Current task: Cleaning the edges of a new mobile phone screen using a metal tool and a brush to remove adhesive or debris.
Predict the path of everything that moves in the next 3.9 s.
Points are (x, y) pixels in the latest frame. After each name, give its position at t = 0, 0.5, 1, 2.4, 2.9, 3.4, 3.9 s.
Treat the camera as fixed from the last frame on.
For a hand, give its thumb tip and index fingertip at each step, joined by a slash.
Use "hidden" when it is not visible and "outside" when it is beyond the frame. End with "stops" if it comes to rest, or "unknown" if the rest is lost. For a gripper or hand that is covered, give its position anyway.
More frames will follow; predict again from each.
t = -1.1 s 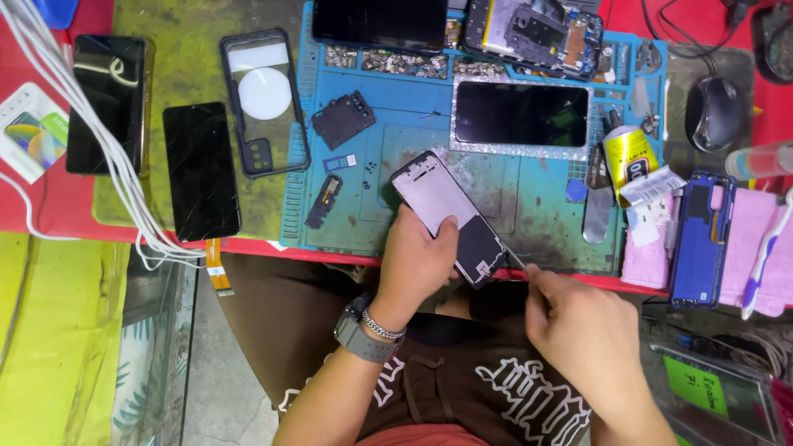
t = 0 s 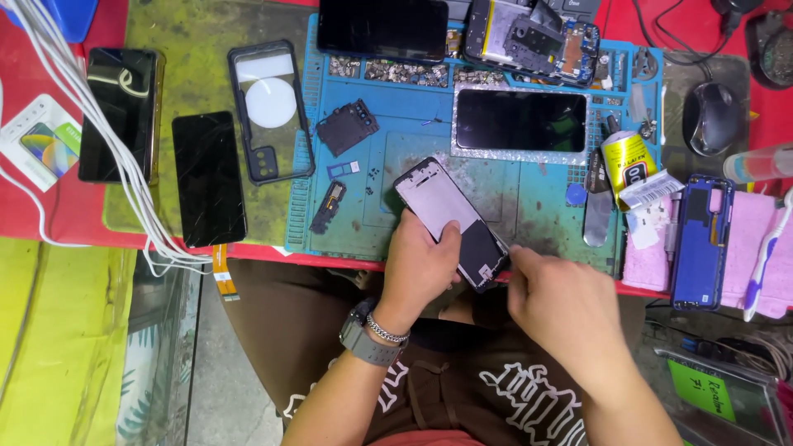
phone frame with white and black inner panel: (452, 223) (452, 222) (448, 223) (446, 221) (446, 218) (452, 225) (458, 314)
thin metal tool: (506, 251) (504, 248) (486, 224) (457, 184) (456, 177) (461, 176) (549, 254)
left hand: (455, 222)/(441, 228) (455, 223)/(442, 225) (453, 224)/(441, 227) (443, 218)/(433, 225) (452, 221)/(441, 226) (454, 220)/(444, 222) (458, 313)/(462, 283)
right hand: (521, 274)/(520, 277) (516, 272)/(519, 270) (495, 250)/(505, 256) (473, 202)/(475, 211) (476, 204)/(479, 212) (484, 191)/(471, 181) (558, 269)/(554, 255)

